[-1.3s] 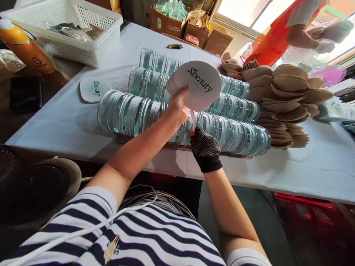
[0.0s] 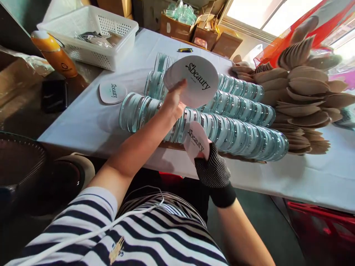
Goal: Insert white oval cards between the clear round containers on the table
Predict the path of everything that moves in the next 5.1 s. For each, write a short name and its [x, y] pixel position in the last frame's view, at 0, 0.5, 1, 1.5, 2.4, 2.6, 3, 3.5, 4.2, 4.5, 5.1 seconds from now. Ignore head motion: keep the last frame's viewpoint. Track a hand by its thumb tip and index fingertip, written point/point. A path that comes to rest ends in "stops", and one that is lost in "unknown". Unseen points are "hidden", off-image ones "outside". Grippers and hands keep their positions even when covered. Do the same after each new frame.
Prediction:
stack of white oval cards: [191, 81] [187, 82] [192, 80] [155, 68] [158, 75] [156, 75] [157, 75] [144, 67] [126, 80] [135, 87] [133, 88]
white oval printed card: [196, 142] [188, 123] hidden hidden hidden hidden hidden hidden hidden hidden hidden
white oval printed card: hidden hidden hidden [210, 129] [171, 123] [170, 128] hidden hidden hidden hidden hidden
white oval printed card: hidden hidden hidden hidden hidden hidden hidden [166, 65] [153, 124] [162, 121] hidden
left hand: [185, 79]/[182, 71] [182, 77]/[177, 73] [187, 80]/[185, 73] [153, 71]/[155, 63] [155, 75]/[153, 67] [153, 75]/[151, 66] [153, 76]/[152, 67] [146, 73]/[147, 67] [118, 80]/[120, 75] [128, 90]/[128, 86] [127, 90]/[127, 86]
right hand: [198, 152]/[200, 138] [190, 132]/[190, 134] [214, 104]/[222, 91] [210, 137]/[215, 120] [173, 126]/[174, 130] [170, 132]/[169, 130] [164, 131]/[163, 128] [177, 88]/[186, 72] [157, 125]/[161, 125] [162, 125]/[164, 126] [152, 130]/[151, 133]

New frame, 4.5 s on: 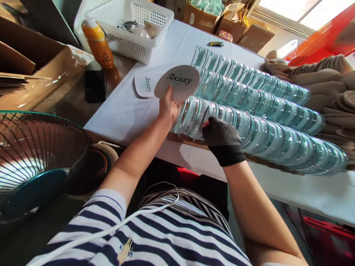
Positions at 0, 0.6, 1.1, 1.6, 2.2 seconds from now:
stack of white oval cards: [177, 83] [177, 83] [170, 62] [159, 77] [149, 90]
white oval printed card: hidden hidden [182, 62] [241, 118] [206, 145]
left hand: [169, 85]/[167, 81] [169, 85]/[167, 81] [172, 69]/[169, 64] unknown
right hand: [205, 125]/[205, 126] [200, 131]/[192, 132] [200, 78]/[203, 53] [261, 133]/[281, 100] [212, 145]/[216, 120]

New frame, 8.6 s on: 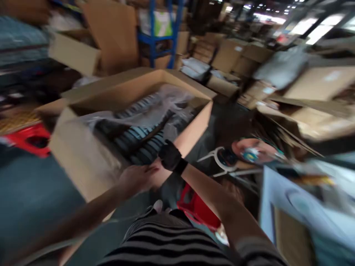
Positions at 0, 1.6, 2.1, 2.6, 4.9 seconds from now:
left hand: [145, 176]/[155, 169] [343, 248]/[327, 232] [314, 226]/[306, 223] [313, 219]/[318, 220] [314, 238]/[320, 244]

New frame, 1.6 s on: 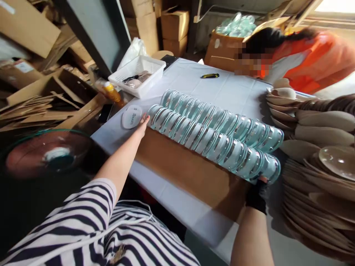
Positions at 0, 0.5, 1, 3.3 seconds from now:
row of clear round containers: [208, 142] [183, 157] [166, 171] [171, 170]
left hand: [149, 114]/[145, 113] [133, 130]/[136, 129] [119, 134]/[128, 123] [138, 139]/[143, 136]

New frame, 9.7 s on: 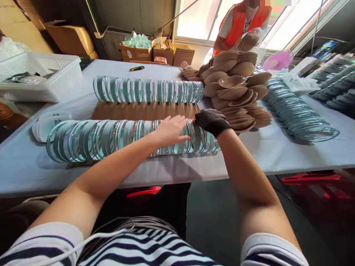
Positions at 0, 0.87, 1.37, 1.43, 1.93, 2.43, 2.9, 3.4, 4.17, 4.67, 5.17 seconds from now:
stack of white oval cards: [47, 126] [47, 126] [47, 126] [47, 126] [47, 126] [47, 126] [48, 125] [48, 125] [56, 178] [54, 185] [161, 140]
left hand: [188, 137]/[188, 120] [197, 138]/[195, 118] [205, 141]/[200, 122] [205, 141]/[200, 122] [206, 140]/[203, 122] [218, 142]/[215, 123] [220, 142]/[217, 125] [20, 127]/[23, 116] [13, 193]/[15, 181] outside/[24, 198] [163, 153]/[163, 149]
right hand: [194, 120]/[196, 121] [204, 142]/[203, 139] [203, 119]/[203, 119] [204, 120]/[205, 120] [208, 156]/[209, 154] unknown

